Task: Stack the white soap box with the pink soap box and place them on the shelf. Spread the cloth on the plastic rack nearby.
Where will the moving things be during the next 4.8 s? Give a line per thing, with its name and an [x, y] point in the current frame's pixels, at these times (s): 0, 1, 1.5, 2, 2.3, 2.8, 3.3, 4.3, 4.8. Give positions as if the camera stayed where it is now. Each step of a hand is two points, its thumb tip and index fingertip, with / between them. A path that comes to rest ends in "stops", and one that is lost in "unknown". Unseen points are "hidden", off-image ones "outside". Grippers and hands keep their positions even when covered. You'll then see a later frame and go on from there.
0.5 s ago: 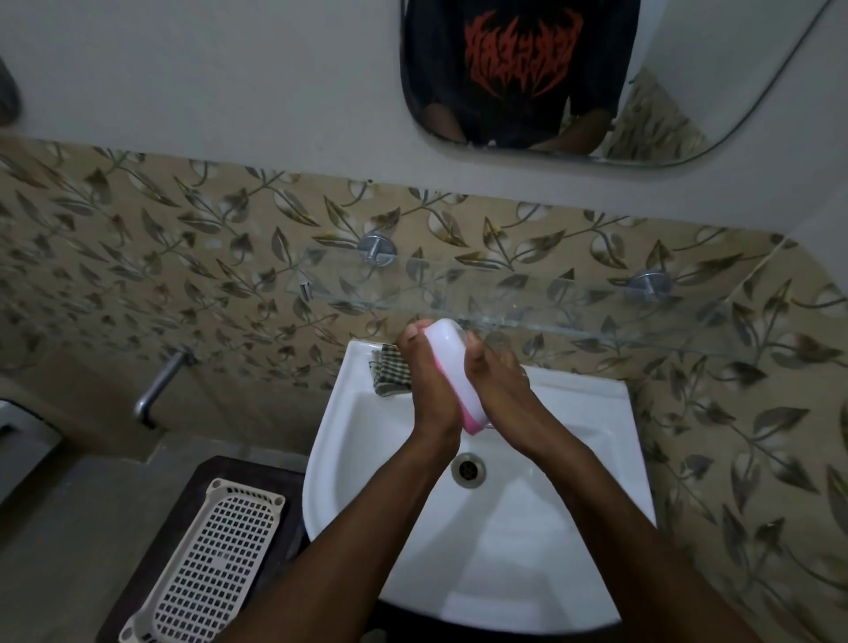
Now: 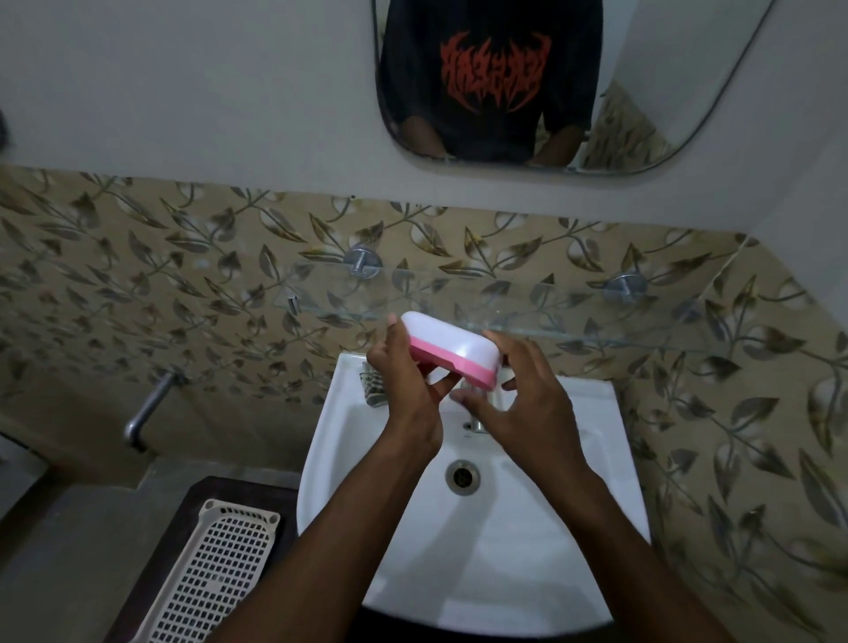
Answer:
white and pink soap box: [450, 349] [500, 285] [500, 290] [498, 291] [498, 291] [498, 291] [498, 291] hidden hidden
green and white checkered cloth: [374, 384] [374, 384] [374, 384] [374, 384] [374, 384] [343, 340] [305, 328] [58, 574] [101, 595]
left hand: [396, 323]/[408, 334] [485, 309]/[471, 267] [484, 317]/[471, 270] [385, 352]/[386, 377] [361, 390]/[364, 406] [374, 402]/[375, 405] [368, 391]/[369, 390] [119, 626]/[111, 632] [161, 630]/outside
right hand: [450, 394]/[487, 333] [509, 314]/[523, 267] [509, 322]/[526, 269] [471, 331]/[477, 325] [411, 381]/[411, 377] [378, 396]/[386, 377] [369, 390]/[370, 390] [218, 501]/[214, 495] [234, 517]/[231, 524]

